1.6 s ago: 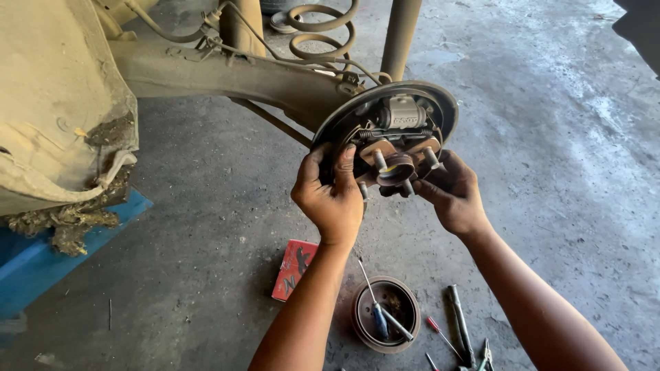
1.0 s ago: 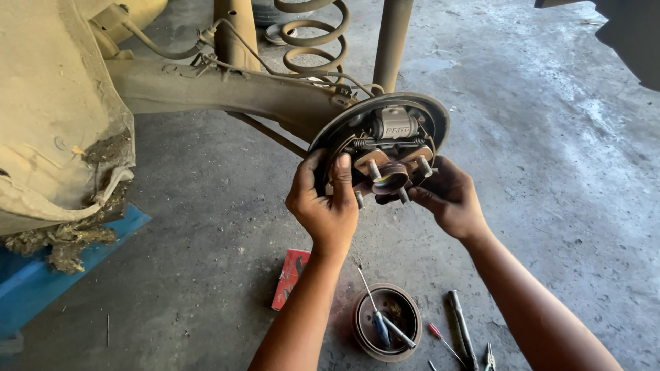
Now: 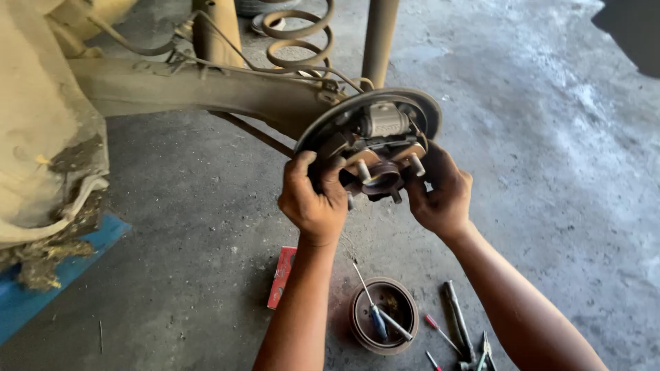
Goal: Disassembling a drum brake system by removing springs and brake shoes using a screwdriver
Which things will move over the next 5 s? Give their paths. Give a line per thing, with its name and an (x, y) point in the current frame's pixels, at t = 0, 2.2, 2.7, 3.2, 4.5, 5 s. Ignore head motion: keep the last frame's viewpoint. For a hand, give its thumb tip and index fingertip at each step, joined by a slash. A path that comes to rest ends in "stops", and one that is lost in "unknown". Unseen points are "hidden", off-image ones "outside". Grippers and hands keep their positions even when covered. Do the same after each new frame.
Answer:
thin red-handled screwdriver: (442, 334) hidden hidden (427, 232) (429, 338) (424, 323)
curved brake shoe with lever: (325, 162) (313, 165) (316, 156) (318, 156) (337, 149) (335, 145)
left hand: (339, 162)/(311, 155) (318, 161)/(312, 160) (318, 159)/(316, 158) (324, 157)/(309, 151) (381, 182)/(362, 161) (375, 180)/(354, 162)
right hand: (409, 163)/(414, 148) (438, 329)/(432, 321) (454, 253)/(455, 246) (438, 269)/(434, 227) (430, 349)/(433, 338) (418, 332)/(417, 327)

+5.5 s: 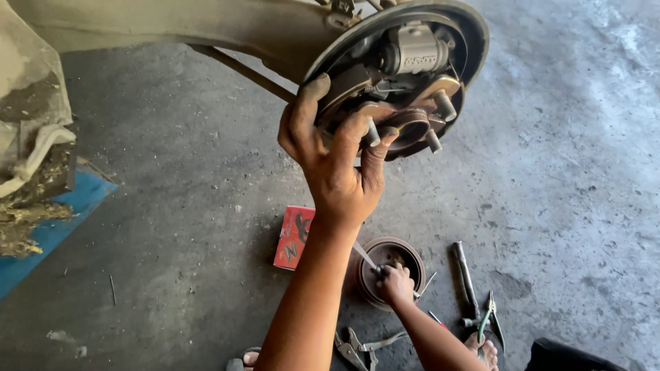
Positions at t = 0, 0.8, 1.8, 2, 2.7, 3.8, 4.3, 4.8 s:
blue-handled flat screwdriver: (377, 270) (473, 234) (444, 248) (471, 252) (383, 232) (455, 333) stops
curved brake shoe with lever: (338, 95) (347, 99) (354, 102) (350, 110) (350, 110) (351, 105) (343, 102) (340, 101)
curved brake shoe: (457, 93) (457, 93) (457, 93) (457, 93) (457, 93) (457, 93) (444, 108) (444, 109)
rusty four-stud wheel hub: (407, 128) (411, 138) stops
left hand: (388, 141)/(383, 110) (374, 142)/(346, 111) (368, 105)/(352, 71) (374, 105)/(352, 75) (374, 107)/(361, 84) (351, 120)/(344, 86) (335, 112)/(333, 86) (330, 111)/(329, 87)
right hand: (381, 284)/(380, 272) (476, 257)/(464, 224) (427, 245)/(407, 262) (442, 240)/(446, 284) (359, 242)/(343, 249) (436, 217)/(445, 200) (439, 104)/(450, 56) (450, 112)/(446, 76)

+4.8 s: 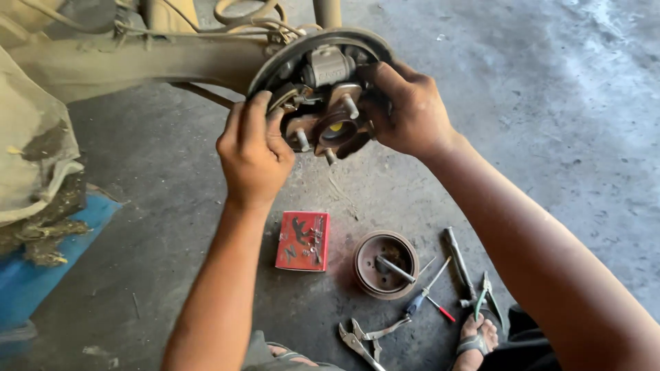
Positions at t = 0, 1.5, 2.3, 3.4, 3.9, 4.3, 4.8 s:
curved brake shoe with lever: (276, 105) (276, 113) (295, 101) (280, 101) (280, 113) (283, 108) (278, 119)
left hand: (269, 114)/(266, 96) (294, 115)/(273, 94) (306, 88)/(284, 86) (304, 84)/(286, 82) (296, 93)/(259, 70) (310, 99)/(279, 99) (287, 98)/(282, 115)
right hand: (372, 101)/(360, 74) (360, 101)/(363, 77) (367, 95)/(366, 71) (366, 93)/(357, 72) (360, 96)/(357, 67) (359, 111)/(362, 70) (363, 98)/(367, 82)

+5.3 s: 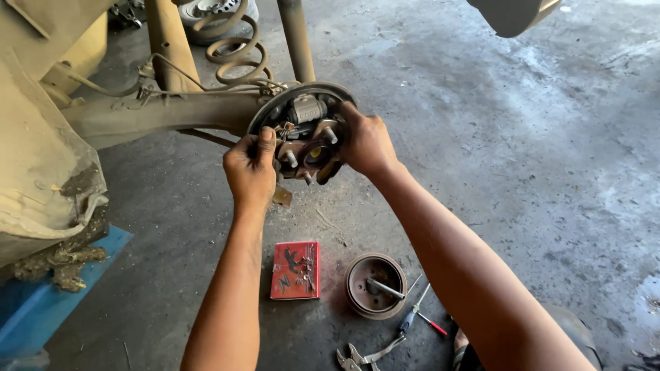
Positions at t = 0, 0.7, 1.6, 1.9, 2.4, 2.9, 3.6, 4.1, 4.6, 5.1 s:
blue-handled flat screwdriver: (417, 307) (417, 307) (417, 307) (417, 307) (417, 307) (417, 307) (427, 301) (411, 181) (360, 197) (327, 197)
curved brake shoe with lever: (262, 148) (260, 151) (257, 154) (260, 157) (268, 144) (277, 143) (274, 142) (271, 139) (269, 140) (270, 145)
left hand: (266, 130)/(271, 148) (269, 141)/(261, 142) (257, 146)/(266, 152) (256, 146)/(266, 145) (267, 152)/(262, 147) (280, 148)/(271, 141) (284, 145)/(263, 140) (273, 143)/(264, 140) (274, 139)/(269, 143) (269, 135)/(279, 149)
right hand: (334, 127)/(337, 112) (282, 136)/(277, 124) (273, 133)/(270, 121) (270, 134)/(271, 127) (409, 167)/(407, 168) (415, 305)/(414, 289) (415, 313)/(424, 310) (419, 212)/(426, 180) (390, 223)/(377, 196) (369, 223)/(343, 195)

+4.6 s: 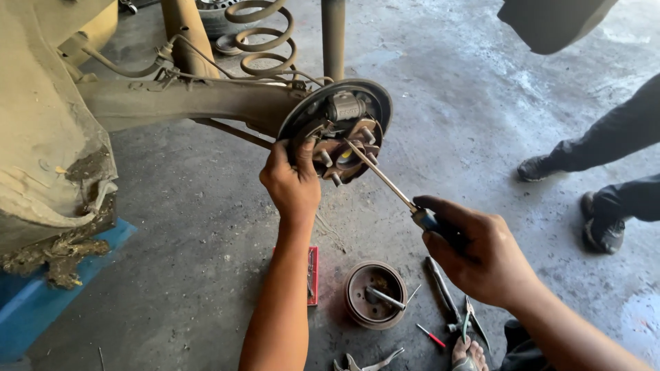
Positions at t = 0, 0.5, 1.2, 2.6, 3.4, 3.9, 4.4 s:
blue-handled flat screwdriver: (412, 208) (378, 210) (371, 224) (240, 199) (240, 197) (239, 200) (250, 211)
left hand: (308, 140)/(299, 144) (300, 136)/(306, 151) (310, 137)/(303, 148) (288, 144)/(307, 165) (284, 149)/(308, 173) (279, 146)/(300, 174) (278, 149)/(305, 172)
right hand: (429, 237)/(415, 208) (411, 236)/(383, 204) (372, 247)/(361, 234) (231, 193)/(228, 196) (232, 192)/(229, 199) (230, 195)/(225, 201) (243, 208)/(239, 219)

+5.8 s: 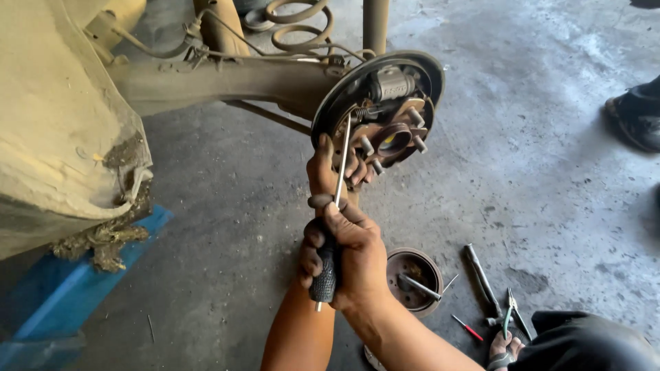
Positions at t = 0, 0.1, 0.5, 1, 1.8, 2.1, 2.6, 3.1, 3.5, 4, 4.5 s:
blue-handled flat screwdriver: (335, 211) (334, 218) (338, 218) (361, 215) (406, 208) (406, 214) (371, 218) (387, 216) (438, 270) (445, 356) (445, 356)
curved brake shoe with lever: (337, 130) (337, 137) (334, 135) (342, 135) (356, 113) (344, 127) (341, 135) (347, 123) (354, 126) (351, 124) (348, 122)
curved brake shoe: (429, 110) (429, 110) (429, 110) (429, 110) (429, 110) (429, 110) (429, 110) (429, 110) (429, 110) (439, 115) (459, 114)
left hand: (324, 139)/(355, 153) (324, 137)/(351, 156) (318, 134)/(346, 159) (330, 143)/(340, 171) (370, 113)/(350, 121) (348, 108)/(348, 137) (343, 117)/(344, 143) (355, 131)/(344, 132) (376, 121)/(349, 120) (376, 116)/(358, 123) (365, 117)/(350, 126)
right hand: (325, 212)/(317, 208) (320, 216)/(318, 223) (320, 219)/(323, 225) (353, 214)/(356, 230) (379, 224)/(369, 203) (398, 231)/(378, 207) (353, 229)/(354, 199) (383, 223)/(363, 208) (424, 271)/(430, 275) (392, 154)/(399, 146) (415, 151)/(421, 146)

